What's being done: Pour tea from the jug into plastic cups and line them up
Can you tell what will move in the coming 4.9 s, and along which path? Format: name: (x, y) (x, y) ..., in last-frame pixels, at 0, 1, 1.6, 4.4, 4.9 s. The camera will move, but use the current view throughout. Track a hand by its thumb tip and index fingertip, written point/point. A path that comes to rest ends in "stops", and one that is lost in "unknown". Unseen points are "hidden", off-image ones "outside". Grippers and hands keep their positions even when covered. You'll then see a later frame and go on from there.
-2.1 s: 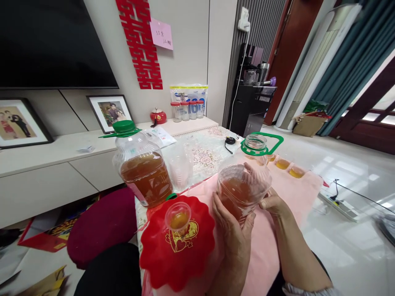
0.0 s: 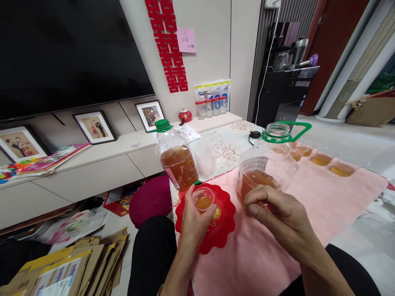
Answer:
small clear plastic cup: (203, 200) (223, 229) (240, 237) (310, 164) (310, 164)
left hand: (215, 203)/(194, 186) (239, 241)/(215, 195) (258, 261)/(229, 199) unknown
right hand: (247, 205)/(249, 214) (234, 212)/(243, 222) (251, 220)/(260, 229) (325, 155)/(320, 155) (328, 156)/(322, 156)

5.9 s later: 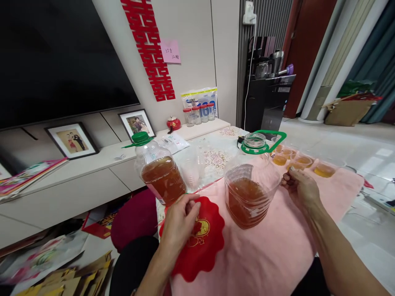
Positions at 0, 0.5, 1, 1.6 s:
small clear plastic cup: hidden hidden (197, 205) (191, 218)
left hand: (199, 203)/(200, 199) (199, 193)/(200, 193) (189, 199)/(190, 198) (177, 225)/(184, 221)
right hand: (290, 166)/(286, 170) (286, 166)/(284, 171) (284, 166)/(282, 170) (282, 166)/(279, 169)

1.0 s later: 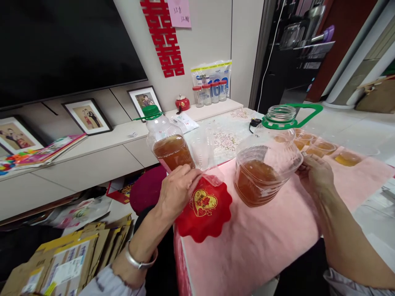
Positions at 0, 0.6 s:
small clear plastic cup: (207, 181) (200, 192)
left hand: (199, 175)/(199, 175) (188, 196)/(194, 194)

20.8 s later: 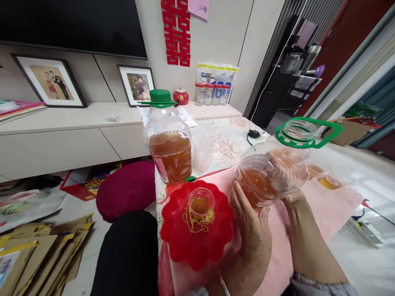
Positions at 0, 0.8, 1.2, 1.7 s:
open clear tea jug with green handle: (273, 169) (281, 173) stops
left hand: (270, 203)/(249, 183) (258, 221)/(244, 193) unknown
right hand: (272, 216)/(269, 184) (323, 176)/(325, 160) (256, 215)/(251, 222) (219, 199)/(220, 204)

